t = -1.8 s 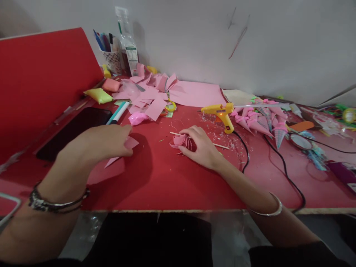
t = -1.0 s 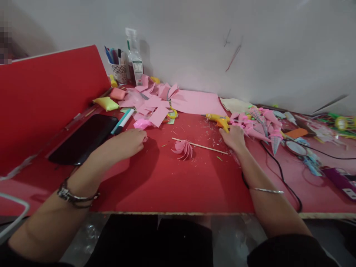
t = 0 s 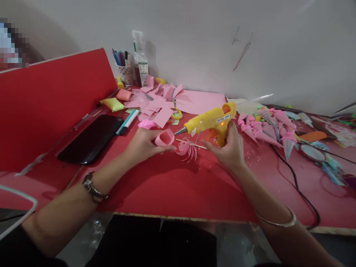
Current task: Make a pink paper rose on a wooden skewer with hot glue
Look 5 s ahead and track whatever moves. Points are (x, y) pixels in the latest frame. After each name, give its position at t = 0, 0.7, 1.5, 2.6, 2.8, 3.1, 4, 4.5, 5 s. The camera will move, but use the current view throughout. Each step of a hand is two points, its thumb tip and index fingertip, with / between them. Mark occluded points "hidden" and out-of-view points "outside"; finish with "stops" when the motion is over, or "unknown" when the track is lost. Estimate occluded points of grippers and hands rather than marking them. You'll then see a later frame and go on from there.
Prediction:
yellow hot glue gun: (212, 121) (206, 128) (207, 126) (208, 125) (209, 125) (210, 125) (211, 126) (212, 124) (205, 128)
left hand: (176, 147)/(162, 148) (167, 140)/(160, 143) (169, 142)/(162, 142) (174, 147)/(165, 150) (171, 146)/(163, 149) (172, 147)/(161, 146) (169, 146)/(164, 147) (174, 152)/(165, 146) (174, 153)/(160, 158)
right hand: (201, 137)/(215, 125) (197, 142)/(211, 135) (210, 137)/(213, 133) (211, 137)/(214, 134) (201, 139)/(213, 131) (198, 142)/(213, 128) (200, 141)/(215, 133) (203, 137)/(216, 129) (198, 142)/(211, 130)

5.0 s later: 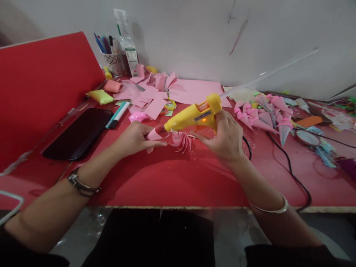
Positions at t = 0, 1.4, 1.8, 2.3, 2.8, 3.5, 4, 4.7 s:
yellow hot glue gun: (197, 116) (195, 116) (190, 120) (192, 118) (216, 102) (219, 111) stops
pink paper cone: (157, 133) (154, 133) (152, 131) (154, 130) (156, 127) stops
left hand: (167, 145)/(152, 150) (166, 140)/(155, 142) (157, 134)/(154, 136) (164, 134)/(148, 140) (161, 132)/(152, 132) (163, 132)/(151, 129) (161, 129)/(147, 127) (162, 131)/(150, 130)
right hand: (191, 131)/(205, 118) (197, 128)/(201, 123) (197, 130)/(199, 125) (204, 125)/(203, 115) (214, 117)/(221, 105) (217, 121)/(221, 118) (208, 126)/(209, 125) (181, 154)/(178, 138)

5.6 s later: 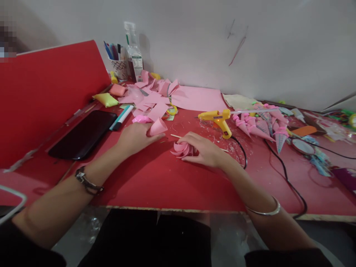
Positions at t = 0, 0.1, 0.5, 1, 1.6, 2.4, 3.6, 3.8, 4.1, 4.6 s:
pink paper cone: (158, 128) (158, 128) (162, 135) (171, 143) (170, 143) (168, 144) stops
pink paper petal swirl: (182, 149) (184, 149) (189, 137) (187, 132) (182, 135) (182, 141) stops
left hand: (164, 134)/(151, 135) (164, 135)/(151, 135) (169, 142)/(157, 142) (177, 153)/(159, 153) (177, 152)/(158, 154) (174, 152)/(164, 151) (171, 148)/(167, 152) (170, 149)/(167, 152) (173, 149)/(168, 152) (170, 148)/(165, 152)
right hand: (182, 159)/(177, 146) (181, 158)/(178, 147) (188, 139)/(191, 135) (191, 133)/(191, 134) (185, 139)/(186, 143) (181, 147)/(178, 140) (182, 146)/(178, 143) (182, 146)/(178, 143) stops

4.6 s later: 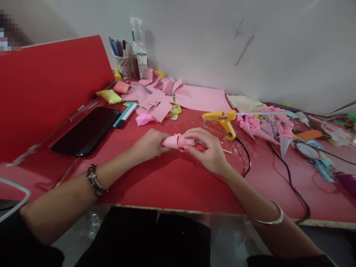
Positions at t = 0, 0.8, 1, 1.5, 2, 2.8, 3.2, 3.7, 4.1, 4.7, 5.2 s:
left hand: (173, 148)/(168, 152) (180, 152)/(171, 150) (179, 153)/(170, 152) (180, 154)/(174, 152) (181, 154)/(174, 152) (180, 153)/(172, 151) (182, 156)/(177, 148) (181, 154)/(179, 144) (181, 151)/(178, 140) (180, 144)/(179, 139) (180, 143)/(179, 141)

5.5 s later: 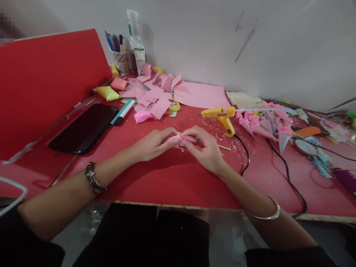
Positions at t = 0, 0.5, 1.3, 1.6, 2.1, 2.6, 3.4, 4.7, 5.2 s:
left hand: (179, 139)/(179, 143) (178, 139)/(177, 141) (181, 143)/(177, 146) (177, 138)/(175, 144) (178, 138)/(177, 144) (178, 140)/(180, 141) (180, 140)/(182, 142) (178, 151)/(179, 143) (180, 150)/(179, 142)
right hand: (183, 141)/(180, 139) (182, 142)/(180, 140) (182, 141)/(182, 143) (184, 149)/(176, 140) (180, 148)/(175, 140) (182, 145)/(179, 141) (181, 145)/(180, 143) (184, 146)/(181, 140) (184, 145)/(183, 132)

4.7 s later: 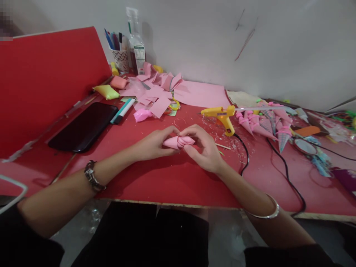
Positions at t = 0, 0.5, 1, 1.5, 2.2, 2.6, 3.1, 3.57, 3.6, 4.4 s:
pink paper cone: (171, 142) (174, 141) (174, 142) (176, 143) (180, 146) (181, 139) (183, 138) (186, 136) (184, 138) hidden
pink paper petal swirl: (185, 142) (183, 137) (178, 139) (180, 143) (184, 140) (188, 125) (190, 123) (186, 124) (182, 131) (180, 148)
left hand: (178, 150)/(179, 142) (180, 149)/(179, 140) (182, 147)/(183, 140) (178, 148)/(182, 139) (181, 150)/(179, 150) (181, 153)/(176, 158) (180, 152)/(176, 158) (182, 147)/(182, 133) (182, 148)/(183, 132) (178, 151)/(189, 146)
right hand: (184, 145)/(181, 139) (184, 144)/(183, 130) (181, 148)/(178, 134) (176, 150)/(174, 138) (178, 148)/(174, 136) (179, 141)/(176, 141) (178, 143)/(173, 140) (179, 142)/(179, 138) (179, 143)/(178, 140) (178, 149)/(175, 145)

